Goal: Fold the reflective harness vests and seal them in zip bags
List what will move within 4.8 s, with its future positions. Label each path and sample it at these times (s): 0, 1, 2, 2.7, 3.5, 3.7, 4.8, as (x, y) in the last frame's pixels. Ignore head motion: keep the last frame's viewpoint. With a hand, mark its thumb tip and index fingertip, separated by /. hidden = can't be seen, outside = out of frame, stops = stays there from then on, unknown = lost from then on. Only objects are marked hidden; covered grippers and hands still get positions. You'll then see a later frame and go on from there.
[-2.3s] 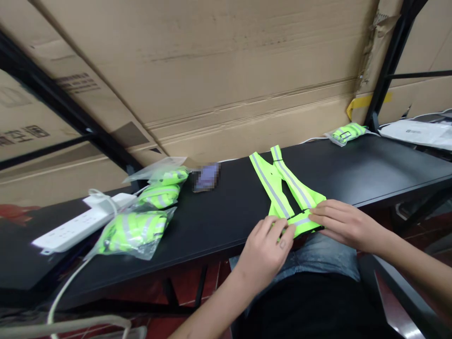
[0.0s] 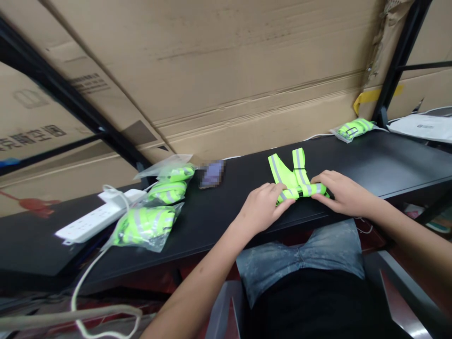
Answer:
neon reflective harness vest: (297, 184) (303, 191) (307, 180) (301, 164) (298, 164) (297, 163) (296, 148)
left hand: (292, 197)/(286, 192) (294, 204)/(291, 198) (308, 187)/(298, 176) (296, 152)/(292, 160) (308, 172)/(297, 155) (305, 171)/(297, 154) (303, 170)/(282, 140)
right hand: (314, 194)/(310, 186) (314, 201)/(311, 191) (305, 186)/(307, 175) (297, 154)/(306, 165) (299, 152)/(303, 157) (297, 157)/(305, 153) (284, 153)/(284, 146)

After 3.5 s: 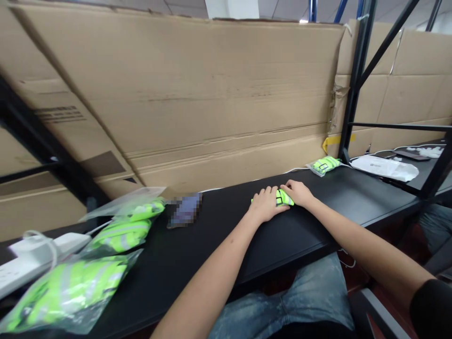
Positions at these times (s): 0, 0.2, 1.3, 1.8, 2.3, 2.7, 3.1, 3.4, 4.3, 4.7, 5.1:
neon reflective harness vest: (280, 198) (279, 196) (277, 183) (279, 185) (276, 186) (294, 188) (299, 199) (302, 195) (296, 182) (288, 208) (282, 221)
clear zip bag: (124, 202) (124, 202) (124, 202) (124, 202) (196, 218) (244, 229) (244, 224) (247, 217) (257, 213) (248, 229) (249, 236)
left hand: (289, 206)/(279, 189) (287, 205)/(279, 188) (285, 204)/(265, 175) (226, 174)/(218, 171) unknown
right hand: (280, 185)/(284, 190) (279, 191)/(286, 186) (266, 189)/(267, 182) (275, 185)/(278, 179) (273, 185)/(277, 179) (286, 185)/(293, 179) (294, 197)/(299, 191) (298, 193)/(301, 187) (299, 189)/(281, 177) (287, 210)/(278, 200) (289, 215)/(279, 211)

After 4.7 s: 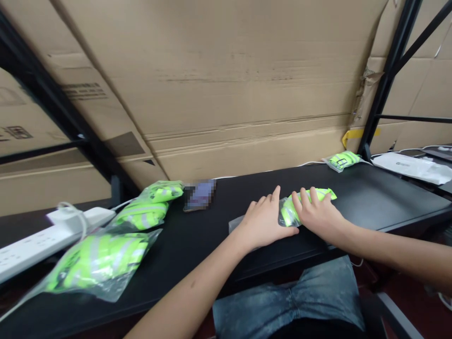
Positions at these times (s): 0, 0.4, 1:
neon reflective harness vest: (305, 202) (298, 215) (291, 216)
left hand: (298, 229)/(280, 187) (300, 239)/(285, 201) (293, 231)/(291, 215)
right hand: (305, 205)/(294, 193) (306, 210)/(295, 205) (295, 219)/(299, 213)

